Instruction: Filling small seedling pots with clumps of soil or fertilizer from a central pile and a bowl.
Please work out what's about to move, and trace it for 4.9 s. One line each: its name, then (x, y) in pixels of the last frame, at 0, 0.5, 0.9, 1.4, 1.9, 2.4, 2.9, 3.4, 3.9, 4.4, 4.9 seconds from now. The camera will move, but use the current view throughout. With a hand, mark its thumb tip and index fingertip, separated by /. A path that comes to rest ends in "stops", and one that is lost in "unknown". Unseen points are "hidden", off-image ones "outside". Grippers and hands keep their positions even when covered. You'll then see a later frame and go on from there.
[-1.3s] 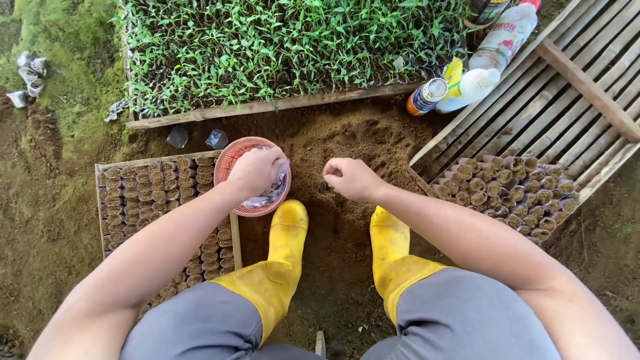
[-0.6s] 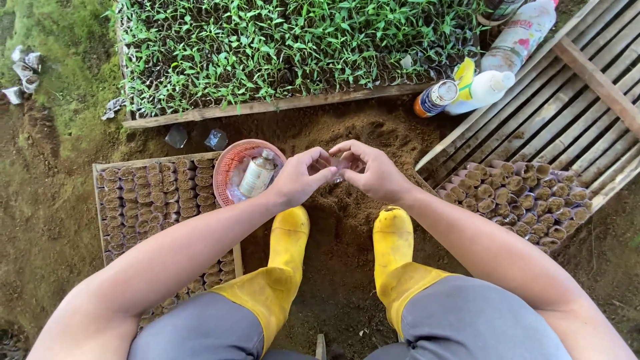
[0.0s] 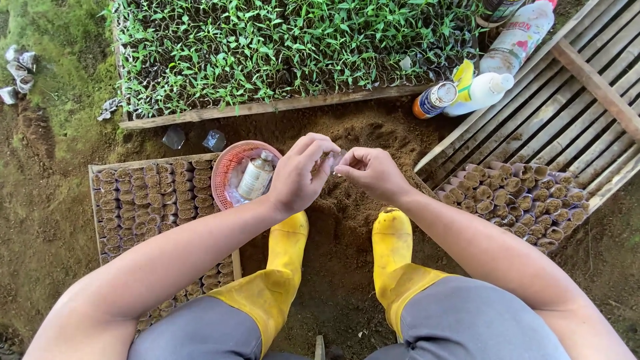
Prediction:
small clear plastic seedling bag: (335, 160) (337, 160) (337, 155) (344, 162) (343, 164) (352, 166) (350, 166) (348, 166) (348, 167) stops
left hand: (329, 158)/(338, 152) (337, 155)/(335, 156) (331, 154)/(334, 157) (329, 181)/(342, 169) (332, 179)/(343, 172) (327, 182)/(352, 172) (330, 182)/(340, 176) (328, 183)/(345, 174) (331, 181)/(352, 170) (354, 176)/(365, 174) (336, 131)/(363, 150)
right hand: (335, 171)/(339, 172) (339, 162)/(340, 162) (344, 172)/(342, 148) (358, 198)/(351, 183) (362, 162)/(346, 151) (367, 202)/(363, 188) (365, 163)/(358, 152) (371, 201)/(369, 197) (364, 163)/(361, 149) (372, 170)/(357, 164) (354, 166)/(351, 166)

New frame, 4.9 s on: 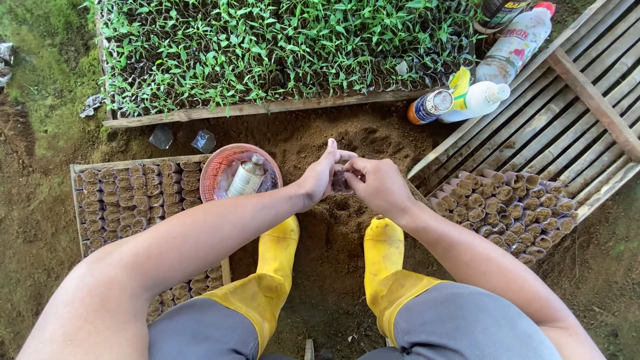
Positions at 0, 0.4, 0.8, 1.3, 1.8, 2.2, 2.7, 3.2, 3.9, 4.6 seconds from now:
small clear plastic seedling bag: (340, 181) (344, 183) (348, 183) (349, 186) (347, 185) (342, 178) (343, 178) (336, 176) (344, 181) (357, 181)
left hand: (330, 139)/(357, 158) (339, 141)/(363, 169) (346, 142)/(363, 173) (347, 146)/(367, 178) (346, 145)/(366, 179) (333, 137)/(359, 169) (334, 136)/(360, 167) (330, 137)/(353, 165) (339, 141)/(360, 172) (349, 145)/(370, 177)
right hand: (348, 177)/(344, 176) (348, 181)/(350, 174) (345, 190)/(354, 179) (347, 190)/(355, 179) (345, 188)/(355, 178) (359, 171)/(356, 174) (358, 202)/(353, 197) (354, 178)/(343, 171) (353, 182)/(354, 172) (355, 186)/(372, 177)

